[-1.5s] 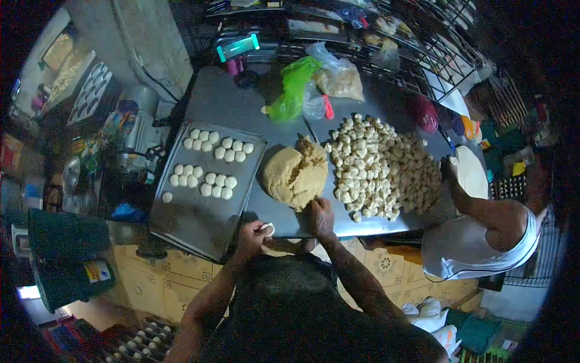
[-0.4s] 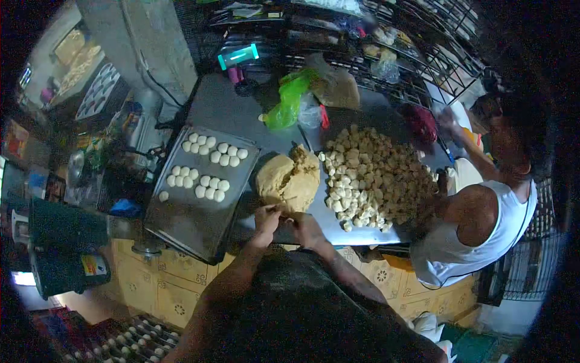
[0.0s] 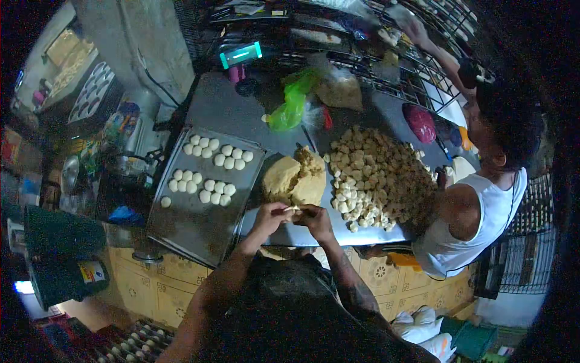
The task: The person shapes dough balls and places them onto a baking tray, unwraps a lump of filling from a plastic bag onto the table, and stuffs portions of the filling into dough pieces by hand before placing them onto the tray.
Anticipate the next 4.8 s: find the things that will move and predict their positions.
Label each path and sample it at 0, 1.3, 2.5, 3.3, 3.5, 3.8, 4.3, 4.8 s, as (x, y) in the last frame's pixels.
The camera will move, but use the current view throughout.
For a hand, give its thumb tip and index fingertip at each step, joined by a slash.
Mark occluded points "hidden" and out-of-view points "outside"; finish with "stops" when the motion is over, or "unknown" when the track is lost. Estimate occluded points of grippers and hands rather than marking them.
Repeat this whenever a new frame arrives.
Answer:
small white dough ball: (291, 210) (281, 224) (163, 211) stops
small white dough ball: hidden hidden hidden (269, 233) (260, 236) (262, 237) (290, 228) (290, 216)
left hand: (291, 211)/(289, 208) (273, 223)/(269, 217) (168, 222)/(163, 212) (277, 232)/(275, 228) (265, 237)/(263, 233) (267, 239)/(264, 236) (289, 232)/(287, 229) (293, 211)/(293, 214)
right hand: (299, 215)/(298, 205) (292, 228)/(288, 218) (326, 206)/(325, 199) (315, 210)/(319, 203) (311, 212)/(313, 206) (313, 215)/(313, 209) (319, 218)/(315, 213) (306, 229)/(303, 219)

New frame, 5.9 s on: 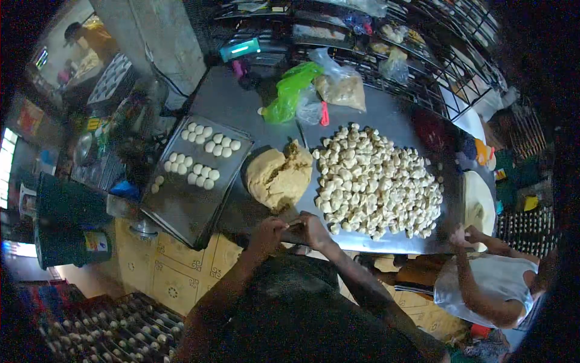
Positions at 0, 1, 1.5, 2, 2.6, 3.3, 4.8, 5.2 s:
small white dough ball: (287, 225) (156, 180) (166, 182) stops
small white dough ball: hidden hidden hidden (305, 208) (231, 226) (260, 231) (284, 215) (279, 221)
left hand: (285, 229)/(284, 223) (157, 184)/(157, 181) (169, 193)/(165, 179) (273, 222)/(275, 217) (237, 229)/(237, 226) (261, 231)/(258, 227) (281, 219)/(282, 216) (277, 223)/(276, 212)
right hand: (296, 229)/(292, 223) (198, 210)/(196, 200) (303, 204)/(304, 198) (307, 216)/(308, 209) (286, 210)/(288, 200) (291, 214)/(288, 206) (296, 224)/(293, 209) (288, 228)/(283, 220)

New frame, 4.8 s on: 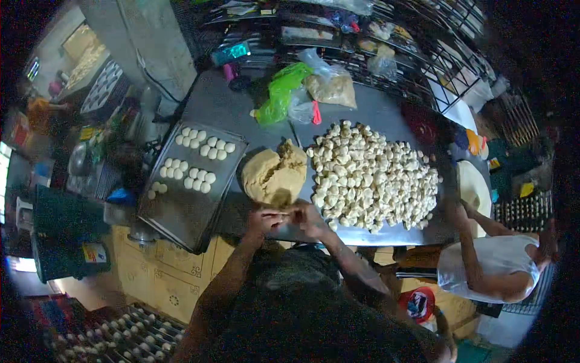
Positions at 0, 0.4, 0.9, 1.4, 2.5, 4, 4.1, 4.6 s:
small white dough ball: (282, 213) (278, 219) (204, 209) (154, 191) (158, 196) stops
small white dough ball: hidden hidden hidden hidden (250, 226) (263, 224) (269, 218) (264, 198)
left hand: (279, 217)/(280, 215) (276, 222)/(274, 211) (206, 211)/(206, 206) (160, 206)/(158, 192) (249, 226)/(248, 226) (265, 224)/(259, 224) (266, 215)/(266, 217) (261, 197)/(261, 199)
right hand: (294, 222)/(291, 207) (287, 225)/(282, 218) (210, 209)/(208, 203) (237, 216)/(235, 210) (279, 210)/(281, 202) (293, 215)/(289, 208) (292, 212)/(289, 204) (276, 209)/(276, 202)

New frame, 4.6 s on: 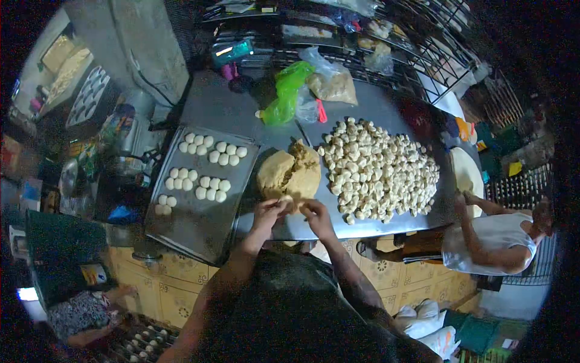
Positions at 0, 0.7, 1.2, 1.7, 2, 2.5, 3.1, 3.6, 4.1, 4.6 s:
small white dough ball: (285, 201) (308, 213) (300, 218) (215, 224) (167, 202) (179, 201) stops
small white dough ball: hidden hidden hidden hidden hidden (351, 193) (310, 219) (253, 235) (274, 229) (294, 225)
left hand: (285, 201)/(284, 203) (304, 214)/(304, 210) (301, 220)/(297, 212) (206, 227)/(206, 223) (173, 208)/(174, 200) (181, 208)/(181, 199) (303, 222)/(303, 218) (255, 236)/(253, 233) (276, 228)/(274, 227) (294, 220)/(294, 222)
right hand: (301, 211)/(300, 204) (320, 218)/(318, 209) (317, 214)/(309, 217) (224, 229)/(219, 220) (243, 226)/(242, 215) (348, 203)/(347, 190) (321, 218)/(320, 207) (302, 212)/(302, 204) (303, 216)/(300, 208) (311, 216)/(305, 205)

